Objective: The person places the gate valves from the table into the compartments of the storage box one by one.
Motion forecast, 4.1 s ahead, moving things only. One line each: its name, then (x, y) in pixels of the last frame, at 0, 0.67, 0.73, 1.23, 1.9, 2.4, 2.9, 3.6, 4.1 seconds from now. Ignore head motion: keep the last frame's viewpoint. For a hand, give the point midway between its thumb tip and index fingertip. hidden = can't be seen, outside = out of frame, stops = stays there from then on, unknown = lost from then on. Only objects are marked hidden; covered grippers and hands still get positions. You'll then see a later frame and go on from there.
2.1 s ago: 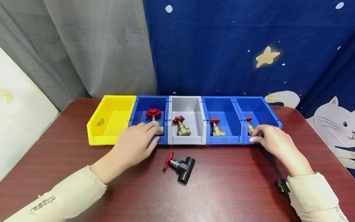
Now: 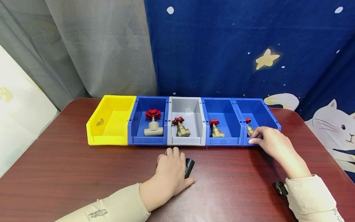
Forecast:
black plastic valve with red handwheel: (186, 167) (185, 166) (184, 165) (170, 168) (146, 167) (124, 157) (107, 136) (109, 125) (115, 123)
left hand: (183, 171) (180, 165) (179, 163) (170, 163) (149, 166) (129, 155) (109, 134) (111, 124) (117, 122)

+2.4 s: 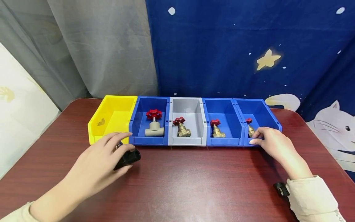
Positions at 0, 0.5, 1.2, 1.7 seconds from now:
black plastic valve with red handwheel: (125, 157) (108, 136) (110, 125) (116, 123)
left hand: (130, 155) (110, 134) (112, 124) (118, 122)

